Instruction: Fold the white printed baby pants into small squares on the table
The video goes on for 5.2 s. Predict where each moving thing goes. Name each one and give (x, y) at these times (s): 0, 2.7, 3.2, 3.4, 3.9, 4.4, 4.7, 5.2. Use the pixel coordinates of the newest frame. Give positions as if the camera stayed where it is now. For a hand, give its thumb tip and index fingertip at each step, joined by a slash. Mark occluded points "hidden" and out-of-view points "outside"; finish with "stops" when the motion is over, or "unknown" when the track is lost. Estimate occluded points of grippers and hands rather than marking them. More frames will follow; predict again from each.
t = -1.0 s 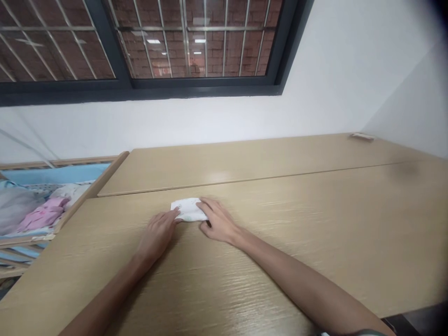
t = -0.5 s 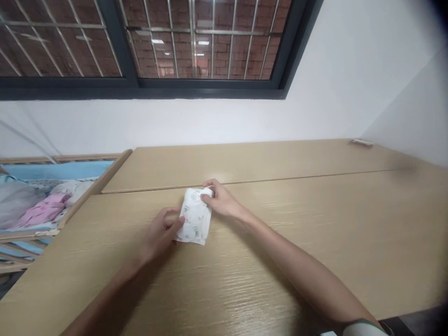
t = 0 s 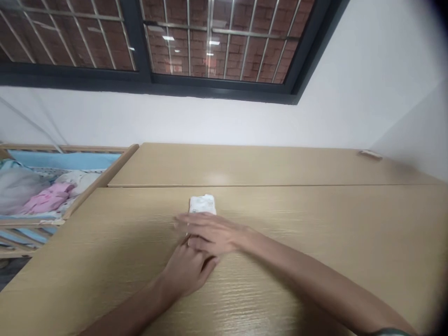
white printed baby pants: (203, 213) hidden hidden hidden (213, 236) (206, 217) (207, 211) (207, 209)

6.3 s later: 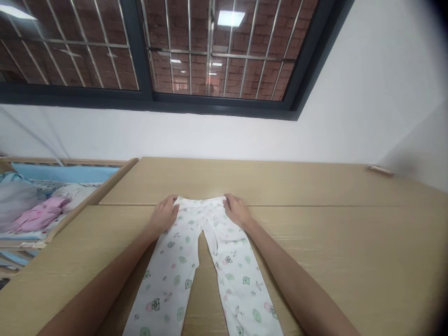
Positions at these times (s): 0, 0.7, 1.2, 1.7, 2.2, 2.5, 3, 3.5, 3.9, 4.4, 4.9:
white printed baby pants: (203, 233) (203, 234) (202, 246) (162, 283) (159, 287) (148, 296) (165, 278) (162, 280) stops
left hand: (177, 202)/(178, 197) outside/(267, 319) (260, 335)/outside outside outside outside unknown
right hand: (225, 200)/(224, 198) (226, 200)/(225, 202) (225, 197)/(224, 198) (191, 194)/(193, 190) (167, 206)/(166, 205) (111, 283)/(112, 249) (164, 233)/(160, 216) (177, 212)/(174, 200) (136, 309)/(133, 288) (147, 320)/(144, 309) (146, 310)/(143, 308)

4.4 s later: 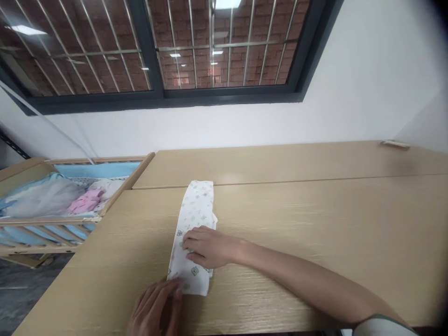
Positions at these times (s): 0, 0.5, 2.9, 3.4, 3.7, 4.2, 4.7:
white printed baby pants: (193, 233) (194, 234) (191, 237) (196, 238) (201, 259) (197, 217) (200, 225)
left hand: (178, 296)/(180, 284) (177, 289)/(179, 278) (139, 282)/(144, 266) (177, 325)/(187, 300) unknown
right hand: (188, 256)/(184, 252) (186, 250)/(183, 250) (187, 254)/(184, 250) (196, 315)/(199, 292) (212, 334)/(215, 335) (205, 187)/(207, 190) (202, 199)/(199, 191)

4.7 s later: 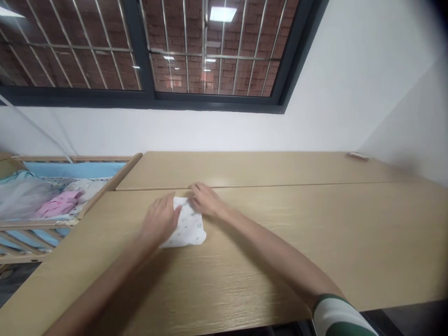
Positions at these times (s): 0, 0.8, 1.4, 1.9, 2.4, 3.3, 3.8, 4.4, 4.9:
white printed baby pants: (186, 226) (184, 223) (190, 242) (198, 258) (210, 280) (205, 274) (202, 270) (203, 264) (203, 266)
left hand: (181, 210)/(177, 201) (197, 264)/(190, 239) (177, 272)/(182, 268) unknown
right hand: (189, 200)/(187, 192) (184, 205)/(180, 195) (202, 280)/(195, 250) unknown

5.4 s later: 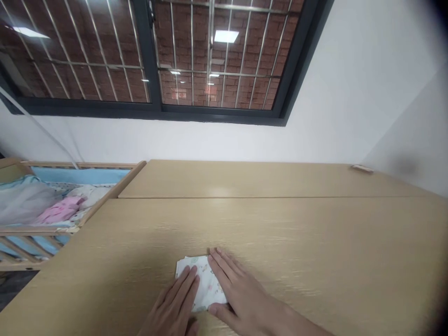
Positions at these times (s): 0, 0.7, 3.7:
white printed baby pants: (201, 283) (202, 279) (197, 267)
left hand: (195, 312)/(201, 277) (192, 295)/(201, 270) (186, 271)/(181, 271)
right hand: (212, 308)/(208, 258) (210, 306)/(209, 257) (197, 244)/(189, 229)

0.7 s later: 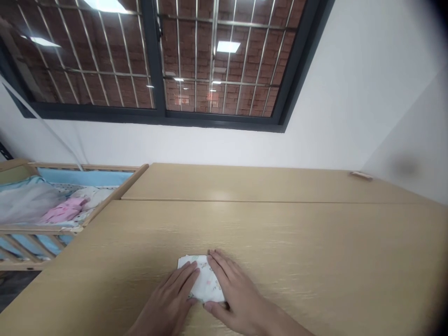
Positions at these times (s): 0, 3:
white printed baby pants: (201, 279) (196, 267)
left hand: (191, 294)/(200, 270) (186, 271)/(180, 272)
right hand: (208, 305)/(208, 258) (197, 245)/(189, 230)

